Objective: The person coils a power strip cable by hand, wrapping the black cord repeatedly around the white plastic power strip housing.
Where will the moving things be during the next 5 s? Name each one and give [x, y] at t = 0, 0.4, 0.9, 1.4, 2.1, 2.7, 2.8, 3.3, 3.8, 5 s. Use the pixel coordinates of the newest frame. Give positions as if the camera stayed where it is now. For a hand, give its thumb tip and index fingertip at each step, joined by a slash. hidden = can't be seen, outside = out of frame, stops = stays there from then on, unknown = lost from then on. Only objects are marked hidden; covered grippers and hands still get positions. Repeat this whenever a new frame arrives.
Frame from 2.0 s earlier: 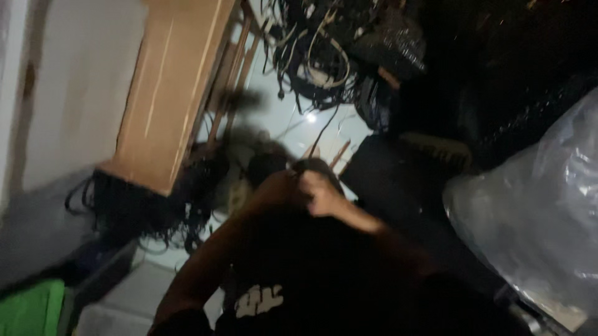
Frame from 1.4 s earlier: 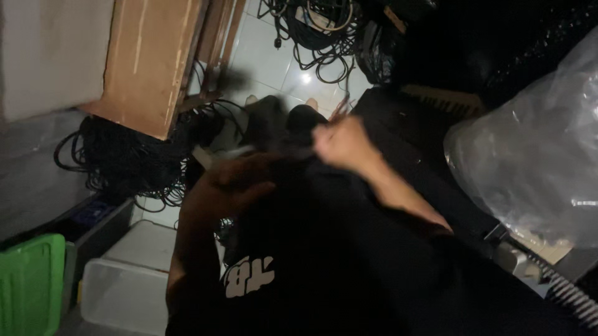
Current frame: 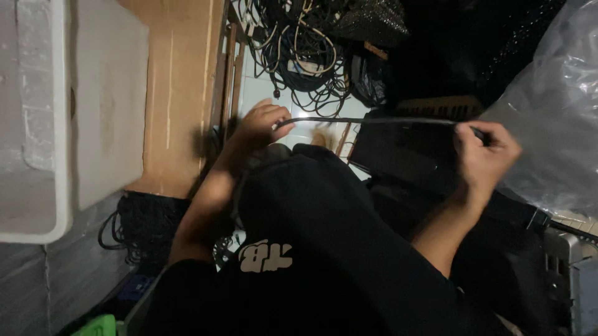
white power strip with black cord: [280, 140] [294, 159] [313, 119] [289, 96] [315, 65] [245, 23] [247, 26] [318, 104] [317, 154] [274, 116]
left hand: [293, 130]/[286, 125] [329, 127]/[330, 125] [286, 173]/[289, 159] [271, 110]/[248, 93] [332, 113]/[309, 87] [262, 55]/[232, 41] [267, 55]/[235, 43] [306, 127]/[307, 97] [308, 160]/[315, 145] [247, 116]/[244, 108]
right hand: [458, 118]/[462, 121] [325, 137]/[326, 103] [359, 74]/[359, 79] [342, 76]/[336, 93] [312, 84]/[303, 78] [301, 157]/[292, 147] [302, 161]/[296, 150] [351, 82]/[363, 89] [345, 51]/[367, 55] [326, 106]/[338, 98]

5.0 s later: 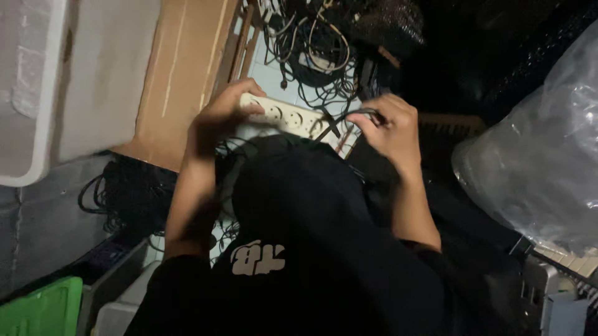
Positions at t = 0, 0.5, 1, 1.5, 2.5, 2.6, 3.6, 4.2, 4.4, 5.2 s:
white power strip with black cord: [290, 117] [293, 149] [286, 130] [289, 132] [269, 82] [286, 102] [303, 131] [288, 58] [313, 89] [294, 38]
left hand: [261, 110]/[259, 102] [275, 157]/[291, 138] [284, 133]/[292, 117] [282, 141]/[289, 118] [266, 85]/[269, 66] [287, 104]/[288, 87] [313, 125]/[301, 121] [279, 69]/[278, 42] [302, 92]/[313, 75] [286, 59]/[285, 20]
right hand: [345, 117]/[359, 110] [315, 120]/[327, 110] [350, 98]/[363, 95] [361, 99]/[368, 80] [333, 136]/[343, 137] [347, 112]/[364, 119] [344, 99]/[351, 103] [322, 154]/[330, 148] [366, 116]/[383, 123] [348, 178]/[355, 189]

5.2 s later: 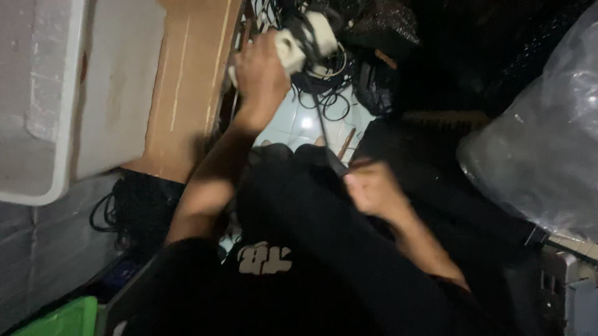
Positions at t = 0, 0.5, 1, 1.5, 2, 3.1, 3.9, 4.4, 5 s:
white power strip with black cord: [285, 51] [310, 149] [252, 41] [332, 185] [308, 93] [183, 52] [238, 108] [226, 100] [246, 103]
left hand: [280, 72]/[275, 36] [311, 137]/[313, 133] [250, 59]/[233, 29] [332, 178]/[336, 170] [294, 94]/[302, 73] [195, 54]/[160, 38] [218, 115]/[198, 91] [221, 108]/[209, 78] [205, 93]/[194, 77]
right hand: [348, 179]/[356, 190] [348, 65]/[353, 78] [332, 148]/[337, 164] [385, 104]/[402, 96] [321, 188]/[322, 197] [314, 135]/[326, 152] [295, 65]/[301, 71] [204, 42]/[197, 70] [257, 80]/[264, 84]

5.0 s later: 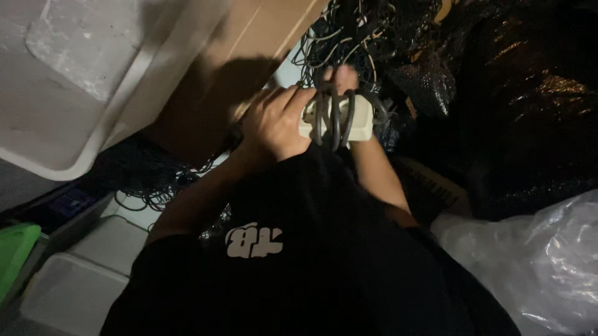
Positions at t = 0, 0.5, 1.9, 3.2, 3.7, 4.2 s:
white power strip with black cord: [320, 116] [325, 106] [344, 142] [356, 109] [288, 42] [271, 0]
left hand: [315, 111]/[314, 92] [324, 107]/[320, 83] [329, 137]/[343, 125] [373, 127]/[373, 100] [273, 49]/[272, 28] [278, 25]/outside
right hand: [326, 86]/[328, 91] [334, 79]/[331, 89] [396, 116]/[401, 124] [359, 119]/[358, 128] [357, 174]/[373, 189] [327, 108]/[332, 110]

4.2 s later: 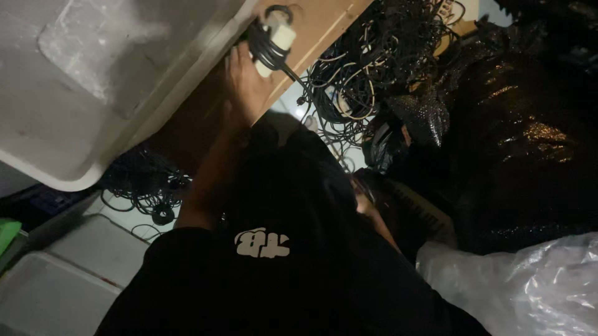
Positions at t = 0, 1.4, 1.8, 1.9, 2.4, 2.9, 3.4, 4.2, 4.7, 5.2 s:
white power strip with black cord: [264, 51] [287, 66] [278, 37] [296, 81] [326, 78] [333, 144] [317, 65] [333, 135] [306, 98] [321, 150]
left hand: [269, 73]/[249, 45] [283, 76]/[275, 57] [269, 24]/[261, 26] [291, 68]/[284, 76] [305, 67]/[316, 48] [324, 127]/[340, 121] [296, 64]/[297, 43] [326, 103]/[336, 94] [285, 98]/[292, 88] [307, 136]/[314, 122]
right hand: [313, 145]/[317, 147] [294, 150]/[299, 154] [387, 135]/[388, 133] [428, 86]/[425, 95] [303, 145]/[299, 155] [371, 97]/[383, 117] [327, 148]/[315, 150] [320, 110]/[318, 110] [325, 159]/[332, 172] [323, 102]/[324, 120]

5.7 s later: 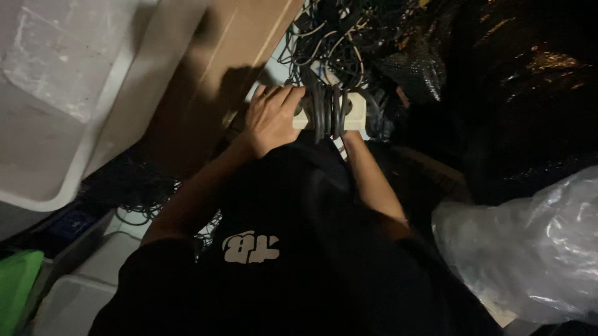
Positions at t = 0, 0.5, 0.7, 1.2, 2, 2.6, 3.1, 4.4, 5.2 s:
white power strip with black cord: [316, 110] [330, 125] [286, 65] [303, 62] [325, 101] [290, 74] [310, 130] [304, 126] [359, 144]
left hand: [302, 115]/[304, 90] [315, 114]/[315, 92] [289, 83]/[273, 44] [299, 80]/[273, 25] [321, 126]/[309, 70] [273, 86]/[273, 47] [293, 147]/[301, 114] [304, 130]/[304, 88] [315, 130]/[353, 81]
right hand: [339, 88]/[332, 104] [358, 103]/[351, 111] [319, 124]/[319, 133] [348, 91]/[332, 79] [386, 82]/[390, 39] [305, 128]/[320, 109] [310, 159]/[311, 115] [314, 133]/[326, 92] [350, 134]/[354, 111]

